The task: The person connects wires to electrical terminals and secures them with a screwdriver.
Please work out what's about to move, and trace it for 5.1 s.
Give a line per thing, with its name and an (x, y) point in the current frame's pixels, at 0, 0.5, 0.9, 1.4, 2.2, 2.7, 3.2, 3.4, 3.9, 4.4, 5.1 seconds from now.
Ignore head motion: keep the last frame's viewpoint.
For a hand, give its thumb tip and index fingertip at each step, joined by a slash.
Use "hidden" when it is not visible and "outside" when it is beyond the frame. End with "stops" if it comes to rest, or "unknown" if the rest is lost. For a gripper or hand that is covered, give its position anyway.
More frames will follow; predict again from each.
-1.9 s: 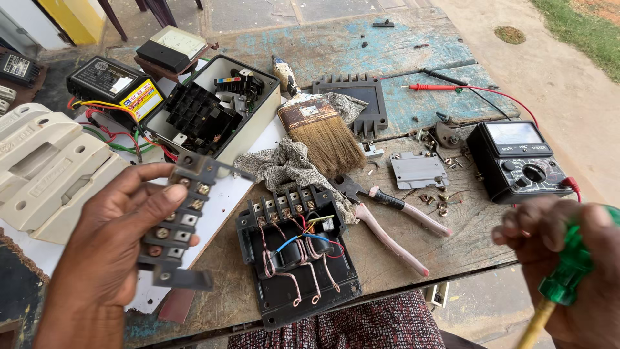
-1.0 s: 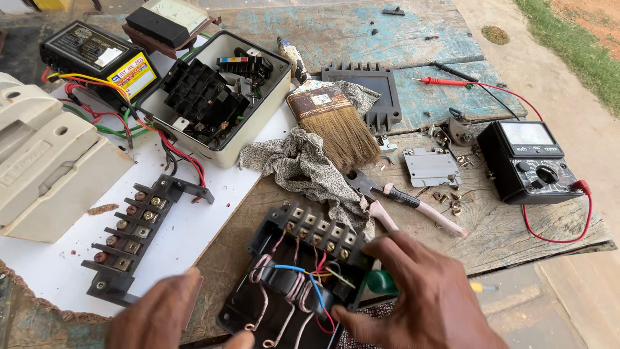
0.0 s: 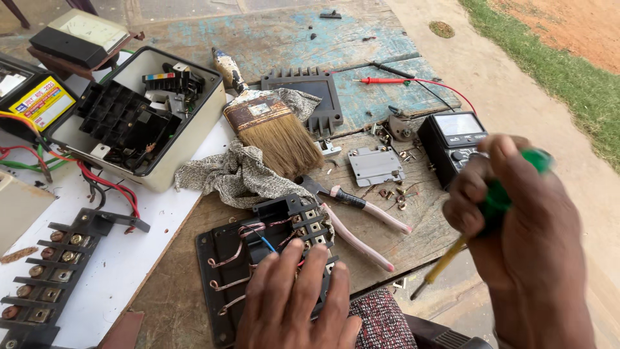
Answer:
green-handled screwdriver: (475, 225) (326, 177) stops
black meter base with coils and terminals: (263, 269) (247, 266) stops
small brass screw with washer: hidden hidden hidden (402, 204) (403, 211) (404, 206) (405, 212) (405, 215) (397, 249) (421, 253) (411, 261)
left hand: (356, 322)/(335, 270) (332, 288)/(323, 225) (342, 300)/(327, 239) (384, 296)/(379, 279) (395, 267)/(386, 260) (393, 273)/(384, 263) (393, 272)/(384, 264) (396, 269)/(387, 256) (395, 247)/(399, 244) (395, 260)/(394, 252) (396, 251)/(403, 244)
right hand: (505, 154)/(488, 162) (352, 138)/(352, 122) (415, 194)/(409, 183) (407, 212)/(400, 195) (416, 222)/(410, 207) (410, 210)/(406, 196) (411, 220)/(408, 206) (409, 223)/(411, 215) (406, 256)/(403, 254) (434, 249)/(419, 244) (429, 246)/(416, 244)

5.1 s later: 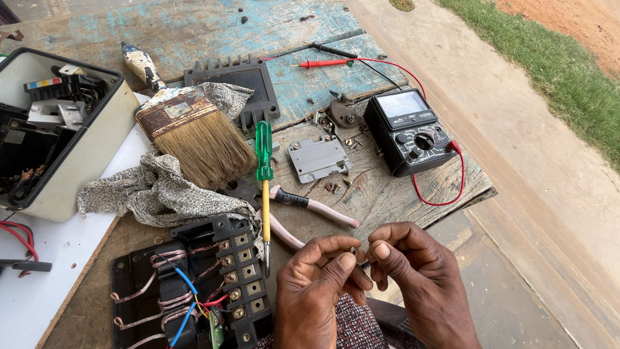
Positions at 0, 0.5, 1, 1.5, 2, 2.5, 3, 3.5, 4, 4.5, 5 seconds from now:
small grey metal plate: (319, 158) (319, 158) (319, 158) (319, 158) (319, 158) (319, 158) (341, 154) (334, 133) (332, 129) (318, 142) (307, 146)
small brass screw with washer: (366, 263) (355, 255) (362, 261) (369, 266) (369, 265) (392, 233) (399, 220) (405, 220) (402, 219) (398, 226) (349, 272)
left hand: (348, 255)/(357, 245) (351, 258)/(358, 251) (355, 266)/(359, 255) (362, 274)/(362, 258) (362, 272)/(364, 267) (327, 227)/(327, 184) (319, 175)/(325, 143) (310, 131)/(322, 123) (305, 137)/(316, 130) (289, 162)/(299, 135) (332, 290)/(333, 260)
right hand: (382, 244)/(372, 243) (365, 256)/(363, 252) (371, 261)/(365, 252) (382, 260)/(367, 254) (381, 263)/(369, 256) (404, 235)/(395, 231) (406, 223)/(403, 220) (412, 222)/(406, 221) (410, 222)/(405, 219) (409, 228)/(400, 225) (362, 270)/(350, 261)

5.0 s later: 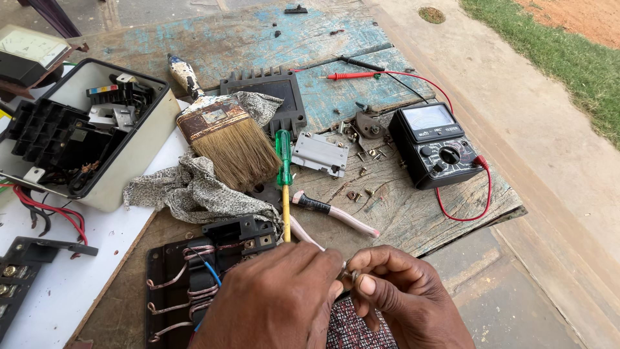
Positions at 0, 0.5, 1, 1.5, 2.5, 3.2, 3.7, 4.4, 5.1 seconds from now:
small brass screw with washer: (351, 276) (309, 289) (302, 291) (288, 307) (266, 240) (258, 237) (257, 238) (265, 238) (260, 236)
left hand: (331, 291)/(334, 263) (299, 300)/(302, 277) (288, 297)/(291, 279) (279, 310)/(281, 297) (242, 276)/(240, 251) (247, 272)/(247, 241) (242, 273)/(244, 240) (243, 275)/(249, 239) (242, 274)/(243, 238)
right hand: (364, 276)/(353, 266) (336, 282)/(321, 271) (328, 290)/(319, 273) (315, 299)/(314, 255) (283, 231)/(281, 243) (276, 233)/(280, 245) stops

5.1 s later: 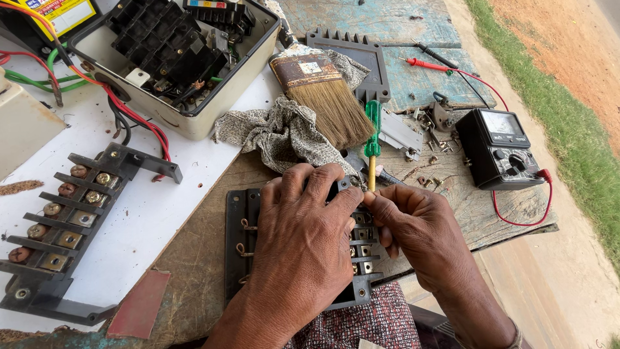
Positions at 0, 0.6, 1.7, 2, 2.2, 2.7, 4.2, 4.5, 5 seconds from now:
green-handled screwdriver: (372, 156) (372, 156) (474, 122) (467, 132) (461, 134) (447, 157) (416, 152) (454, 166) (461, 174)
left hand: (352, 230)/(356, 196) (355, 224)/(362, 191) (357, 213)/(361, 186) (357, 211)/(364, 186) (356, 212)/(365, 185) (355, 209)/(366, 184) (383, 189)/(380, 181) (378, 198)/(384, 185) (400, 195)/(401, 176)
right hand: (371, 196)/(366, 211) (382, 192)/(371, 212) (484, 117)/(474, 106) (476, 119)/(474, 97) (469, 129)/(470, 103) (423, 177)/(424, 148) (376, 175)/(382, 161) (465, 169)/(563, 47) (471, 165)/(519, 67)

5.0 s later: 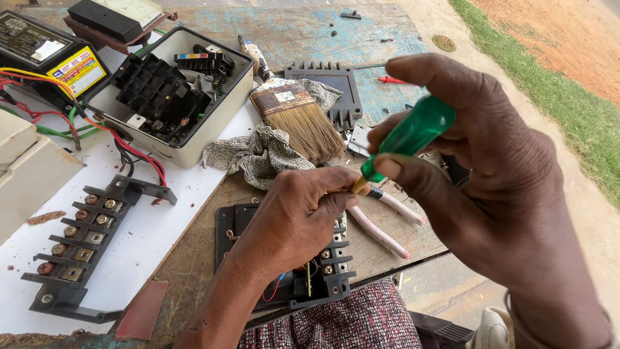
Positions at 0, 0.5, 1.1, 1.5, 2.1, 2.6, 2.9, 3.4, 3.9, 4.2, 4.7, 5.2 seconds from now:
green-handled screwdriver: (369, 175) (373, 171) (371, 177) (375, 179) (375, 173) (371, 175) (369, 174) (378, 185) (377, 185) (464, 157) (351, 152) (294, 151)
small grey metal plate: (360, 141) (360, 141) (360, 141) (360, 141) (360, 141) (360, 141) (360, 141) (360, 141) (360, 141) (360, 141) (384, 146) (386, 138)
left hand: (361, 200)/(363, 183) (377, 197)/(369, 185) (382, 198)/(378, 175) (383, 197)/(375, 181) (376, 189)/(373, 181) (373, 194)/(373, 191) (377, 191)/(376, 184) (348, 299)/(331, 185) (352, 302)/(337, 185) (383, 259)/(359, 177) (350, 178)/(345, 154) (284, 179)/(287, 148)
right hand: (382, 168)/(405, 85) (365, 140)/(396, 74) (374, 170)/(409, 76) (366, 154)/(407, 57) (379, 163)/(405, 73) (387, 178)/(400, 91) (369, 160)/(379, 78) (408, 138)/(392, 167) (441, 64)/(416, 125) outside/(527, 67) (410, 157)/(416, 147) (401, 142)/(406, 124)

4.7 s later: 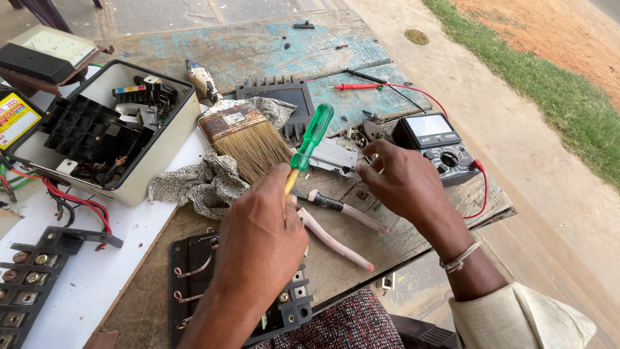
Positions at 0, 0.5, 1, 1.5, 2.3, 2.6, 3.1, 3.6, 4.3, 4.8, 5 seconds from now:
green-handled screwdriver: (296, 169) (242, 172) (243, 176) (251, 170) (252, 171) (246, 179) stops
small grey metal plate: (332, 157) (332, 150) (327, 146) (320, 140) stops
small brass screw with washer: hidden hidden hidden hidden hidden (360, 156) (357, 175) (314, 212) (312, 222) (302, 221) (298, 224)
left hand: (291, 198)/(285, 173) (231, 205)/(230, 173) (232, 204)/(232, 179) (251, 215)/(248, 186) (267, 215)/(265, 183) (308, 207)/(305, 189) (304, 205)/(304, 194) (308, 218)/(313, 210) (306, 228)/(309, 224) (302, 228)/(303, 219) (293, 233)/(296, 225)
right hand: (359, 166)/(367, 153) (350, 151)/(355, 131) (345, 157)/(356, 160) (333, 174)/(336, 163) (355, 173)/(362, 170) (365, 160)/(363, 158) (356, 174)/(361, 172) (327, 214)/(317, 204) (325, 222)/(314, 210) (315, 225)/(311, 217) (313, 230)/(307, 219)

